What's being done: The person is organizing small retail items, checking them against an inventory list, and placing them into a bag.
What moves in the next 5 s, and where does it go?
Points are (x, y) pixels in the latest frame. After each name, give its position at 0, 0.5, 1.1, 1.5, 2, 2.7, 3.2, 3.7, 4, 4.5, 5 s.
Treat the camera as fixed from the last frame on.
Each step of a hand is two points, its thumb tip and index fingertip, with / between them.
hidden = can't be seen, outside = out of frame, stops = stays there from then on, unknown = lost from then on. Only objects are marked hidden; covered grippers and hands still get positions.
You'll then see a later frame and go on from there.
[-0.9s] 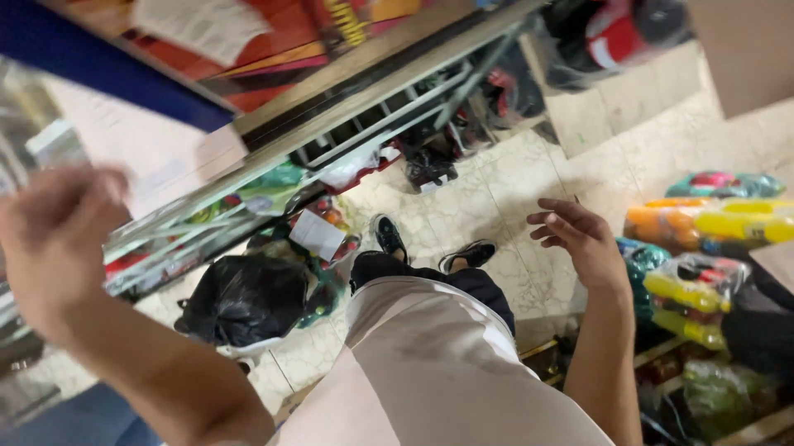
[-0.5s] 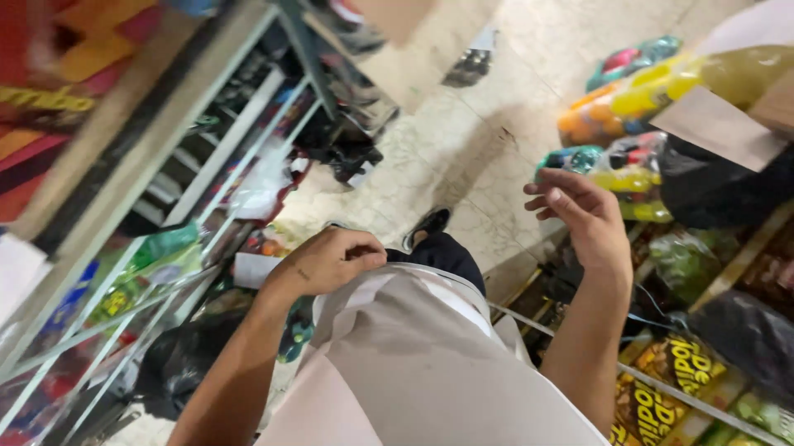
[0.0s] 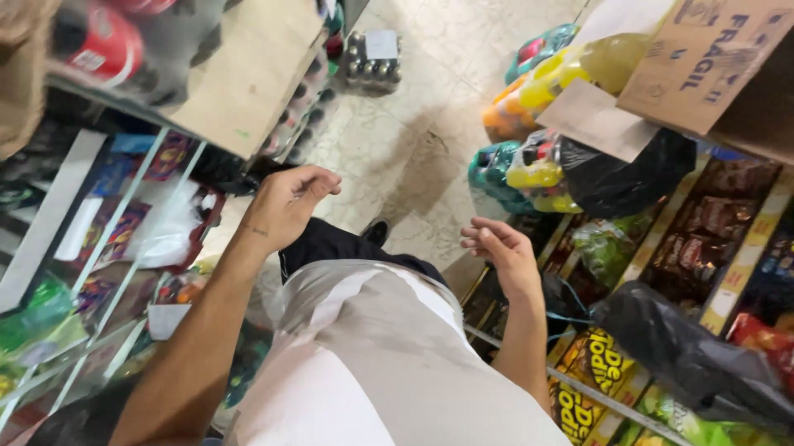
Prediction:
left hand: (334, 179)/(341, 185) (414, 64)/(413, 64) outside outside outside outside outside outside outside outside outside
right hand: (483, 230)/(475, 218) (543, 113)/(531, 106) outside outside outside outside unknown

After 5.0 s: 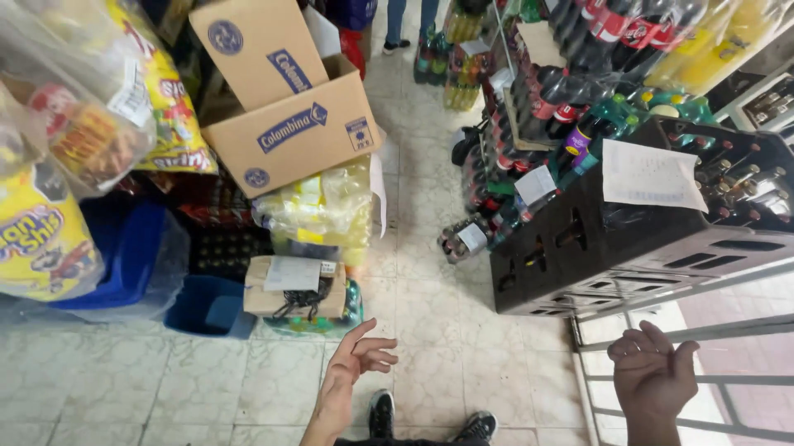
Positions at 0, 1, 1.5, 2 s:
left hand: (337, 359)/(375, 320) (413, 313)/(417, 305) (392, 293)/(398, 281) (408, 295)/(416, 276)
right hand: (696, 342)/(643, 328) (613, 398)/(558, 404) (634, 398)/(600, 392) (664, 336)/(628, 362)

